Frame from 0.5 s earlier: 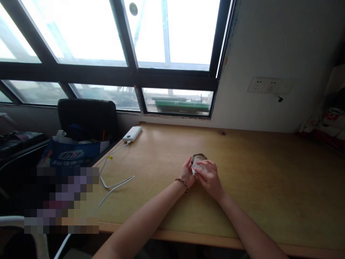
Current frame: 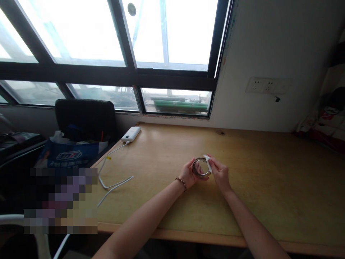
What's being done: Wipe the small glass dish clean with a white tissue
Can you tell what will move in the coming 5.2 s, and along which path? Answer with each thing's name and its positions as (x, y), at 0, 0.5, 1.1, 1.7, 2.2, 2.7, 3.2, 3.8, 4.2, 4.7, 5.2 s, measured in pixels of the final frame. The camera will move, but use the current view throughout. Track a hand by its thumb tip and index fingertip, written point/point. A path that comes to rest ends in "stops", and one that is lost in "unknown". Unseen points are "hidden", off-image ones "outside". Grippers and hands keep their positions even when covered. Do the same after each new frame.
small glass dish: (201, 167) (201, 166) (201, 165) (203, 166) (202, 161) (212, 164) (205, 185) (211, 182) (206, 176) (200, 168) (207, 161)
white tissue: (208, 163) (198, 167) (206, 165) (206, 161) (210, 163) (219, 157) (203, 173) (210, 172) (208, 164) (198, 162) (203, 159)
right hand: (210, 162)/(206, 156) (199, 170)/(193, 164) (210, 161)/(207, 157) (211, 161)/(205, 158) (210, 160)/(205, 159) (218, 157)/(214, 159) (204, 167)/(204, 173) (218, 159)/(216, 162) unknown

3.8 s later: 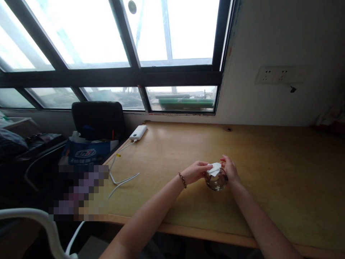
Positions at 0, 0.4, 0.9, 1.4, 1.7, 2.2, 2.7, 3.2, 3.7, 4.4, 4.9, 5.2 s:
small glass dish: (216, 179) (211, 173) (205, 165) (213, 158) (205, 156) (203, 162) (205, 160) (203, 163) (209, 156) (200, 161) (201, 164) (210, 156)
white tissue: (215, 169) (213, 161) (203, 160) (207, 156) (200, 153) (200, 155) (196, 146) (202, 154) (199, 155) (197, 157) (199, 160) (206, 155)
left hand: (211, 167)/(214, 171) (210, 162)/(215, 164) (203, 158)/(206, 159) (207, 160)/(210, 159) (196, 150)/(200, 153) (198, 152)/(203, 155) (192, 148)/(198, 148) (199, 152)/(203, 155) (203, 158)/(207, 156) (196, 152)/(201, 155) (198, 154)/(203, 157) (201, 154)/(206, 155)

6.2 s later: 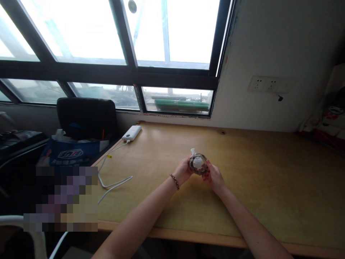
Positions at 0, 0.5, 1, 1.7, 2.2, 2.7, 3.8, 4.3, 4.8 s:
small glass dish: (198, 164) (204, 162) (204, 165) (202, 169) (205, 160) (211, 159) (206, 157) (232, 148) (246, 146)
white tissue: (196, 159) (196, 160) (197, 159) (195, 162) (195, 162) (206, 163) (203, 179) (201, 168) (199, 164)
left hand: (194, 154)/(199, 158) (195, 156)/(198, 162) (196, 157)/(196, 156) (196, 157)/(197, 159) (195, 157)/(195, 158) (206, 167)/(203, 167) (205, 168)/(206, 166) (199, 162)/(200, 161) (196, 158)/(198, 158)
right hand: (209, 161)/(203, 166) (212, 159)/(205, 165) (212, 160)/(208, 166) (208, 162)/(206, 168) (212, 160)/(210, 166) (213, 160)/(212, 164) (204, 166)/(204, 165) (227, 155)/(227, 153) (242, 151)/(243, 150)

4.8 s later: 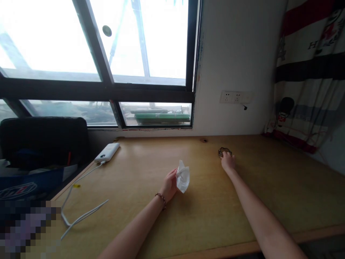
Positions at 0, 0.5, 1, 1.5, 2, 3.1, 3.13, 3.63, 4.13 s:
white tissue: (183, 177) (182, 176) (188, 174) (189, 173) (189, 174) (189, 183) (189, 183) (188, 175) (190, 172)
left hand: (179, 171)/(181, 170) (179, 172)/(181, 169) (185, 178)/(184, 170) (181, 174)/(180, 173) (183, 176)/(184, 172) (188, 179)/(188, 181) (188, 179)/(188, 182) (185, 176)/(184, 179) (189, 180)/(190, 179)
right hand: (222, 157)/(223, 156) (221, 158)/(222, 154) (192, 175)/(192, 173) (199, 171)/(198, 169) (196, 176)/(194, 173) (194, 176)/(197, 174) (194, 176)/(197, 174) (194, 175)/(192, 164) (192, 178)/(186, 172)

